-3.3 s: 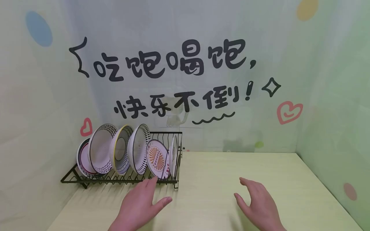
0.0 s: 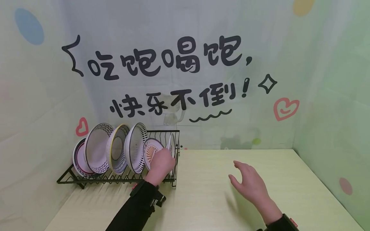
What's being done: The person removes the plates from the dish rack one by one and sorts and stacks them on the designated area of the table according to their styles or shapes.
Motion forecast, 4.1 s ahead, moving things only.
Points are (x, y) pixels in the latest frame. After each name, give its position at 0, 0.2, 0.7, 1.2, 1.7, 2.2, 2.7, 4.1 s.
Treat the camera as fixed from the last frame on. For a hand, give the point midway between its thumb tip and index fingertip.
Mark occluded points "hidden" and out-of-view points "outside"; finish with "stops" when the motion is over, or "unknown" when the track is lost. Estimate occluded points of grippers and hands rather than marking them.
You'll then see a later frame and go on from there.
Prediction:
white plate with red Chinese characters and blue rim: (172, 153) (171, 153) (171, 153) (170, 150) (166, 143) (166, 137) (171, 142) (192, 161)
left hand: (170, 158) (170, 157) (169, 156) (167, 152) (160, 146) (157, 143) (158, 149) (176, 163)

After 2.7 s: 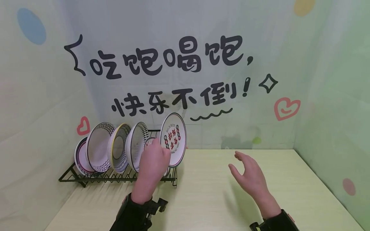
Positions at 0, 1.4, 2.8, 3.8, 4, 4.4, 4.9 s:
white plate with red Chinese characters and blue rim: (173, 140) (194, 159) (206, 174) (206, 180) (206, 180) (209, 180) (216, 177)
left hand: (161, 147) (178, 161) (188, 169) (187, 174) (188, 174) (190, 175) (187, 172)
right hand: (229, 157) (223, 163) (220, 165) (222, 172) (223, 172) (225, 171) (232, 170)

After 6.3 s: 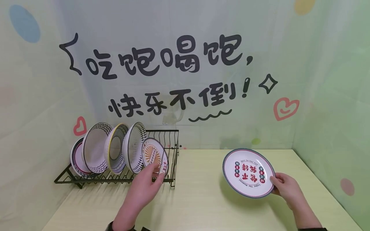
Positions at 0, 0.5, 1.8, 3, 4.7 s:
white plate with red Chinese characters and blue rim: (249, 173) (258, 172) hidden (276, 173) (276, 174)
left hand: (161, 167) (152, 165) (149, 162) (148, 159) (147, 149)
right hand: (266, 174) (274, 176) unknown

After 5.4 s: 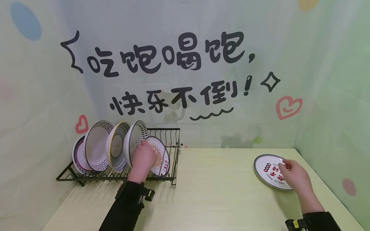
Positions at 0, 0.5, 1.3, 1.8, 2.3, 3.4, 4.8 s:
white plate with orange sunburst pattern: (156, 156) (156, 156) (156, 156) (156, 156) (154, 154) (152, 150) (152, 138)
left hand: (146, 146) (146, 146) (143, 145) (145, 145) (145, 143) (144, 136) (137, 135)
right hand: (276, 160) (269, 162) (261, 163) (258, 162) (258, 164) (251, 164) (243, 163)

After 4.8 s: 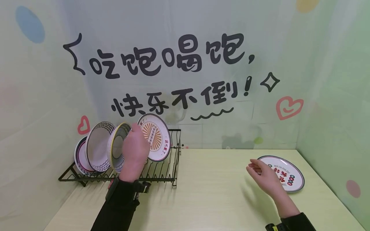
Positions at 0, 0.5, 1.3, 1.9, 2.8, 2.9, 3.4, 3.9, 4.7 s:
white plate with orange sunburst pattern: (154, 137) (155, 137) (168, 143) (178, 149) (189, 157) (190, 158) (195, 161) (198, 161) (201, 162)
left hand: (139, 135) (136, 133) (147, 140) (155, 145) (165, 151) (166, 152) (172, 153) (176, 153) (178, 154)
right hand: (244, 162) (242, 165) (237, 164) (231, 164) (224, 163) (223, 163) (219, 162) stops

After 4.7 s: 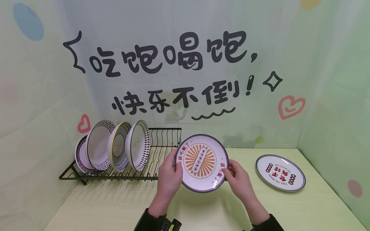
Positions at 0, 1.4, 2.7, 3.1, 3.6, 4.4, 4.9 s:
white plate with orange sunburst pattern: (201, 163) (213, 163) (230, 163) (235, 165) (244, 166) (257, 166) (264, 168)
left hand: (178, 154) (178, 153) (166, 156) (164, 157) (160, 159) (157, 159) (154, 161)
right hand: (219, 163) (231, 162) (249, 164) (253, 166) (261, 169) (275, 171) (282, 174)

